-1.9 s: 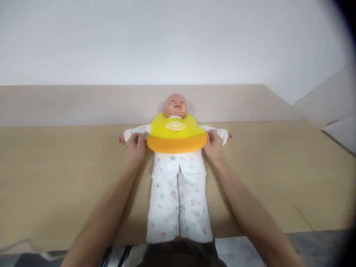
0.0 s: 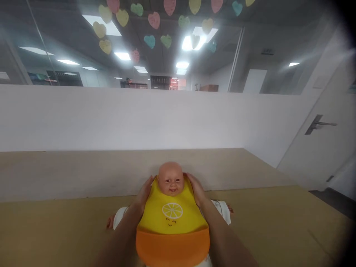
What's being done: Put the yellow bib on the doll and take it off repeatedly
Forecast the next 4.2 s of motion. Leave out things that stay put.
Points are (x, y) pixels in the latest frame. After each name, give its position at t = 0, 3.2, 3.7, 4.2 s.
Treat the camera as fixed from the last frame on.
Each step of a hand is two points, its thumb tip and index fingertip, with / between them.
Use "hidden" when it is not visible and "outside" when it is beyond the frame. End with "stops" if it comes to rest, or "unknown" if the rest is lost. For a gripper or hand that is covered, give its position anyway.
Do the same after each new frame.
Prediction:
yellow bib with orange pocket: (172, 218) outside outside outside
baby doll in white pajamas: (172, 187) outside outside outside
left hand: (157, 176)/(165, 176) outside/(178, 241) outside/(177, 260) (167, 266)/(166, 235)

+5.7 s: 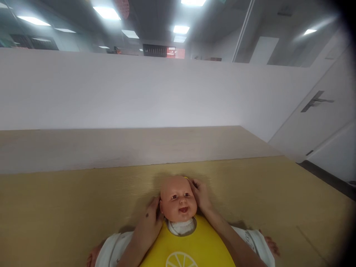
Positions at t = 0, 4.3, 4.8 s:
yellow bib with orange pocket: (181, 254) (327, 226) (327, 226)
baby doll in white pajamas: (180, 215) outside outside
left hand: (161, 209)/(166, 200) outside unknown
right hand: (186, 178)/(190, 189) (250, 202)/(245, 198) (193, 184)/(180, 197)

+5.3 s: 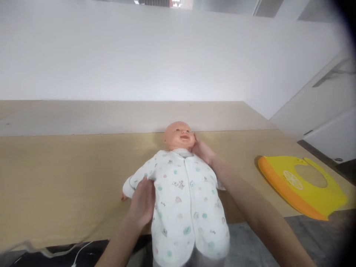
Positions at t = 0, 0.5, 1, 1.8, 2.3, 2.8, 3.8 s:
baby doll in white pajamas: (186, 197) (179, 163) (174, 148) stops
right hand: (193, 131)/(178, 138) (192, 105)/(181, 114) (190, 99)/(178, 107) (188, 110)/(176, 115) (186, 110)/(176, 116) (184, 111)/(176, 116) (183, 111)/(176, 118)

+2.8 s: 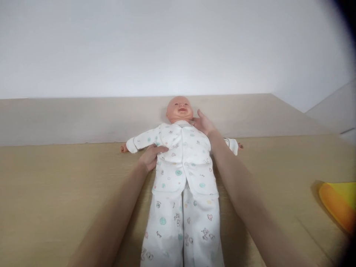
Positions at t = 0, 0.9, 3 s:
left hand: (170, 150)/(170, 145) (169, 149)/(172, 145) (149, 164)/(149, 158)
right hand: (198, 109)/(186, 116) (196, 110)/(187, 119) (238, 149)/(238, 144)

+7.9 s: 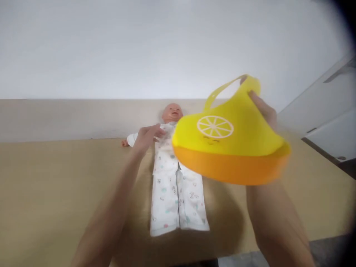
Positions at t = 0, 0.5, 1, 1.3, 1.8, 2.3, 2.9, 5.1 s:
yellow bib with orange pocket: (225, 137) (178, 124) (178, 128) (179, 128) (178, 129) (178, 130) (177, 133) (175, 137)
left hand: (160, 124)/(164, 133) (144, 105)/(156, 110) (147, 105)/(158, 109) (162, 115)/(163, 103) (158, 108)/(159, 104) (162, 112)/(163, 111) (163, 118)/(162, 117) (158, 109)/(164, 112)
right hand: (260, 96)/(229, 97) (201, 99)/(192, 96) (202, 101)/(195, 99) (206, 100)/(194, 98) (201, 108)/(196, 93) (197, 106)/(193, 105) (195, 113)/(193, 110) (183, 116)/(182, 116)

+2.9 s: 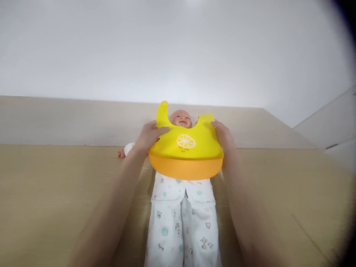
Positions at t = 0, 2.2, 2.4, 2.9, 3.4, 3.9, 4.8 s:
yellow bib with orange pocket: (186, 147) (183, 150) (182, 150) (182, 152) (182, 153) (180, 156) (179, 157)
left hand: (170, 128)/(169, 126) (165, 116)/(171, 120) (162, 111)/(172, 116) (164, 110)/(178, 116) (165, 111)/(177, 116) (174, 124)/(177, 123) (173, 121)/(176, 117)
right hand: (211, 124)/(208, 120) (193, 125)/(192, 125) (194, 123)/(191, 119) (191, 128)/(191, 127) (189, 123)/(185, 123) (186, 123)/(184, 121) (185, 125)/(181, 121)

